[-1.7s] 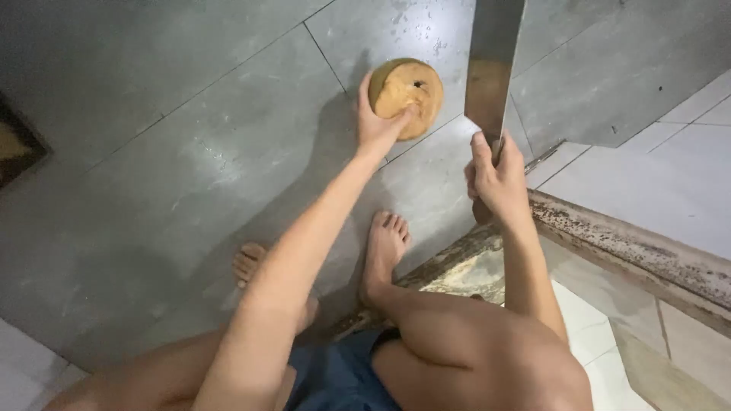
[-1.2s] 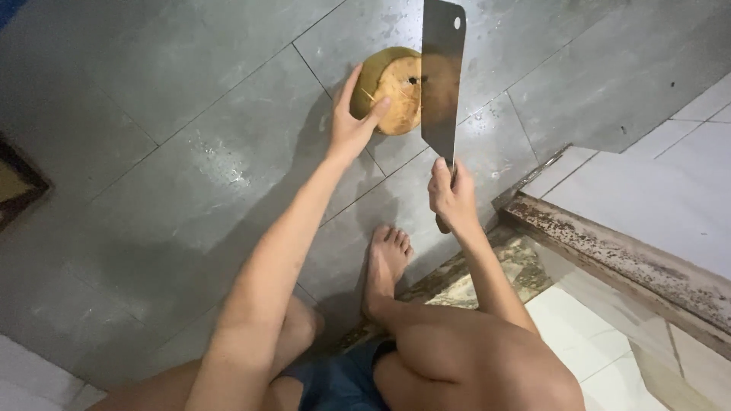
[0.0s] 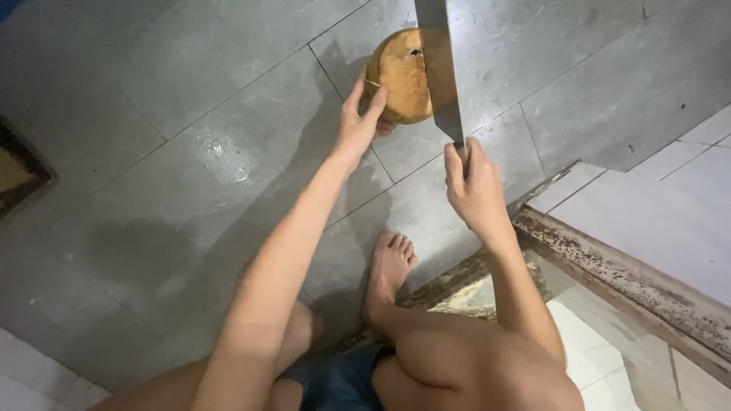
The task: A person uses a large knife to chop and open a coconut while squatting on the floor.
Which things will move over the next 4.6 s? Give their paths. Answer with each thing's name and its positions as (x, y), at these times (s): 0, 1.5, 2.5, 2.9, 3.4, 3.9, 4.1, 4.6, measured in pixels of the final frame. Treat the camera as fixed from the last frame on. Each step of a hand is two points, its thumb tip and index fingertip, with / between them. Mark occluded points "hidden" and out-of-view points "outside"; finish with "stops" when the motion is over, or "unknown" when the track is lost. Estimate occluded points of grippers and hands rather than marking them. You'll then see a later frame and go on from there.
green coconut with trimmed end: (405, 76) (419, 105) (393, 115) (394, 116) (396, 117) (398, 117) (395, 119) (394, 126)
large steel cleaver: (443, 80) (501, 86) (438, 114) (431, 119) (433, 120) (433, 122) (429, 126) (413, 130)
left hand: (388, 89)/(367, 65) (401, 121)/(393, 72) (387, 117)/(361, 96) (387, 116)/(363, 93) (389, 118)/(366, 95) (391, 118)/(366, 93) (387, 120)/(365, 94) (377, 132)/(367, 122)
right hand: (449, 147)/(459, 170) (492, 152)/(487, 178) (442, 175)/(443, 200) (435, 183)/(444, 206) (432, 183)/(439, 205) (431, 184)/(438, 205) (427, 189)/(434, 209) (416, 199)/(419, 214)

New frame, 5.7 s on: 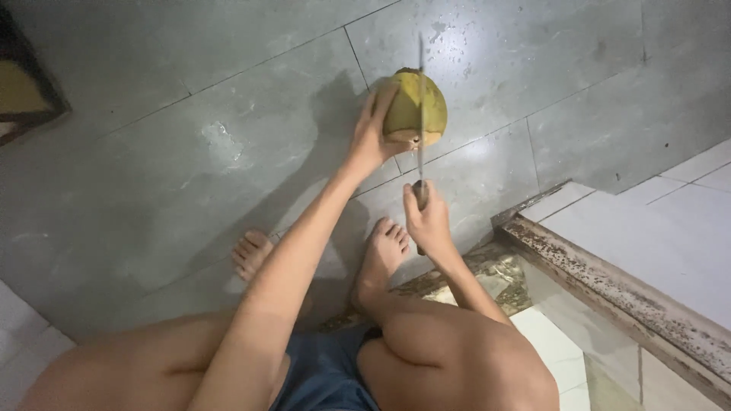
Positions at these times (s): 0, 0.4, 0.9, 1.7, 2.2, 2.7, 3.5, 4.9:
green coconut with trimmed end: (415, 108) (410, 109) (412, 110) (422, 104) (429, 102) (431, 102) (434, 108) (434, 108)
large steel cleaver: (421, 123) (450, 118) (435, 116) (491, 108) (457, 104) (459, 102) (461, 105) (451, 148)
left hand: (415, 147)/(397, 83) (412, 149)/(407, 87) (407, 150)/(403, 89) (402, 139)/(398, 87) (409, 136)/(411, 82) (390, 134)/(416, 81) (403, 141)/(383, 111) (523, 67)/(509, 37)
right hand: (407, 189)/(412, 201) (435, 177)/(446, 204) (445, 179)/(426, 212) (483, 176)/(452, 203) (458, 165)/(442, 190) (459, 160)/(444, 189) (458, 159)/(433, 187) (454, 169)/(437, 194)

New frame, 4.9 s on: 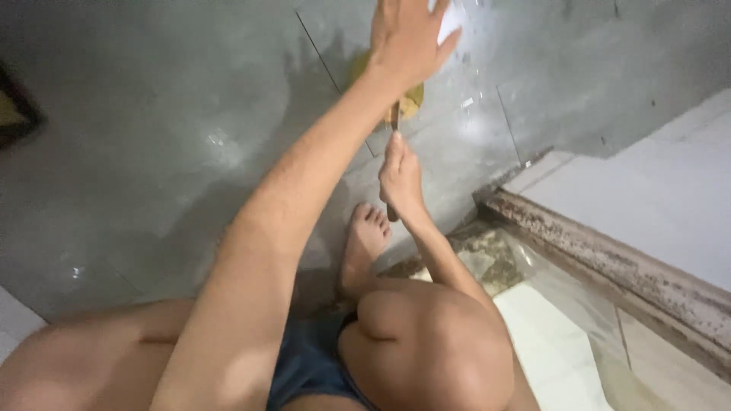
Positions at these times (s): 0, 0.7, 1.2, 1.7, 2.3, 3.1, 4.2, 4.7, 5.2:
green coconut with trimmed end: (387, 85) (387, 85) (387, 85) (385, 88) (445, 38) (410, 36) (551, 29) (400, 58) (378, 30)
large steel cleaver: (395, 114) (402, 122) (403, 120) (414, 98) (488, 78) (439, 68) (515, 84) (425, 72) (458, 57)
left hand: (462, 24)/outside (493, 31)/outside (478, 42)/(481, 12) (373, 165)/(380, 163) (350, 176)/(359, 173) (359, 181)/(369, 178) (356, 188)/(366, 182) (355, 190)/(364, 183) (353, 112)/(344, 104)
right hand: (400, 135)/(389, 163) (405, 135)/(395, 162) (390, 168)/(394, 180) (394, 173)/(391, 190) (421, 167)/(409, 188) (405, 151)/(397, 167) (442, 128)/(426, 153) (398, 150)/(392, 166) (421, 128)/(416, 155)

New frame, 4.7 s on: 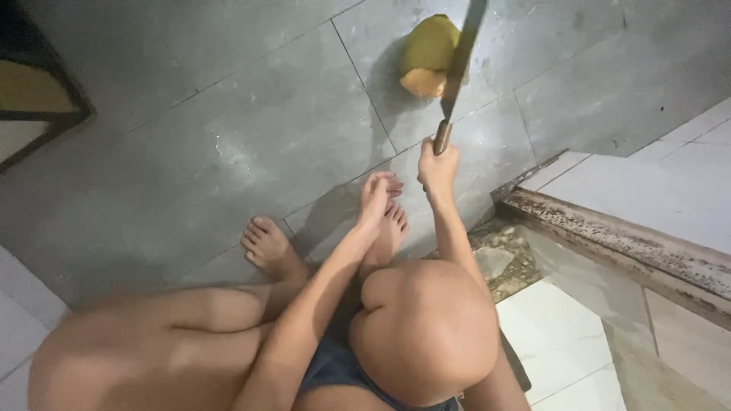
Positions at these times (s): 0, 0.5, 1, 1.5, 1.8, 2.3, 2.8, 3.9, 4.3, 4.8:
green coconut with trimmed end: (433, 57) (416, 30) (434, 24) (431, 33) (434, 33) (437, 35) (437, 37) (466, 39) (471, 33) (530, 9)
large steel cleaver: (459, 66) (497, 46) (475, 29) (469, 28) (469, 28) (465, 33) (472, 49) (486, 62) (495, 66) (540, 68)
left hand: (386, 179)/(394, 174) (388, 105)/(378, 99) (436, 57)/outside (436, 77)/(430, 19) (433, 78)/(432, 20) (443, 73)/(430, 25) (440, 32)/(411, 23) (441, 41)/(423, 47) (457, 33)/(433, 32) (484, 12)/(480, 1)
right hand: (430, 140)/(425, 155) (458, 113)/(454, 137) (472, 96)/(448, 119) (467, 87)/(452, 120) (467, 84)/(453, 117) (468, 78)/(458, 120) (466, 113)/(451, 145) (479, 120)/(464, 155) (476, 143)/(458, 168) (494, 141)/(485, 160)

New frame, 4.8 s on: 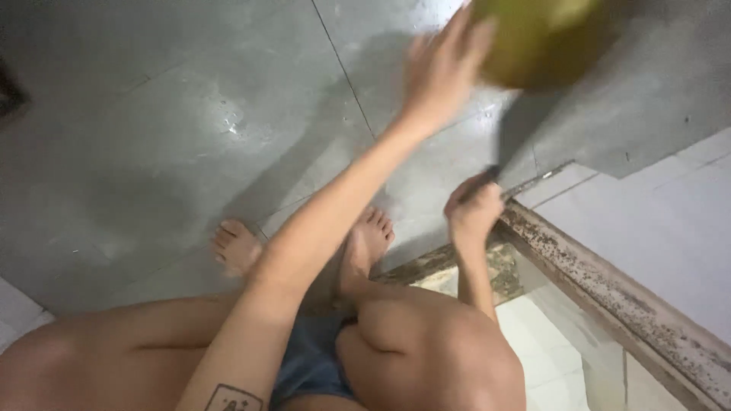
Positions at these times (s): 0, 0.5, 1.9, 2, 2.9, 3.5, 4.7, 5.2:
green coconut with trimmed end: (543, 32) (472, 51) (639, 63) (464, 91) (464, 77) hidden (427, 102) (443, 70)
large steel cleaver: (546, 97) (496, 90) (624, 154) (484, 138) (471, 132) outside (457, 139) (461, 101)
left hand: (482, 38)/(481, 14) (366, 135)/(372, 135) (553, 74)/(525, 73) (383, 105)/(400, 94) (461, 60)/(445, 41) (557, 53)/outside (410, 96)/(403, 63) (434, 63)/(422, 33)
right hand: (482, 176)/(470, 194) (472, 167)/(436, 197) (537, 231)/(535, 225) (462, 215)/(456, 213) (450, 199)/(428, 232) (643, 320)/(597, 254) (456, 200)/(437, 221) (458, 170)/(440, 198)

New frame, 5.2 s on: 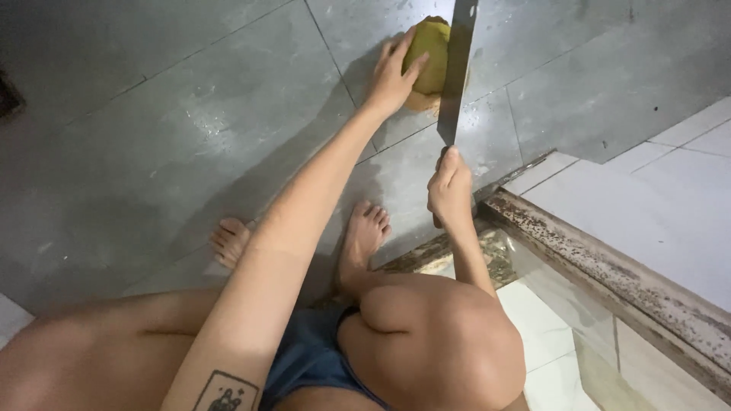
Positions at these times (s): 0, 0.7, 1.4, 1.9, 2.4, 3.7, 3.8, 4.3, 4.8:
green coconut with trimmed end: (433, 63) (434, 59) (438, 54) (431, 57) outside (483, 33) (485, 22) (467, 29) (411, 97)
large steel cleaver: (455, 86) (465, 80) (477, 61) (470, 72) outside (506, 76) (509, 66) (501, 63) (451, 124)
left hand: (425, 55)/(412, 29) (435, 64)/(412, 28) (443, 51)/(430, 17) (433, 50)/(399, 46) (682, 35)/outside (458, 52)/(444, 25) (468, 46)/(452, 14) (468, 34)/(439, 21) (415, 73)/(392, 78)
right hand: (455, 151)/(439, 180) (460, 143)/(434, 175) (474, 122)/(456, 156) (458, 142)/(433, 171) (632, 244)/(585, 226) (498, 130)/(480, 167) (500, 123)/(481, 159) (509, 114)/(485, 170) (476, 173)/(456, 219)

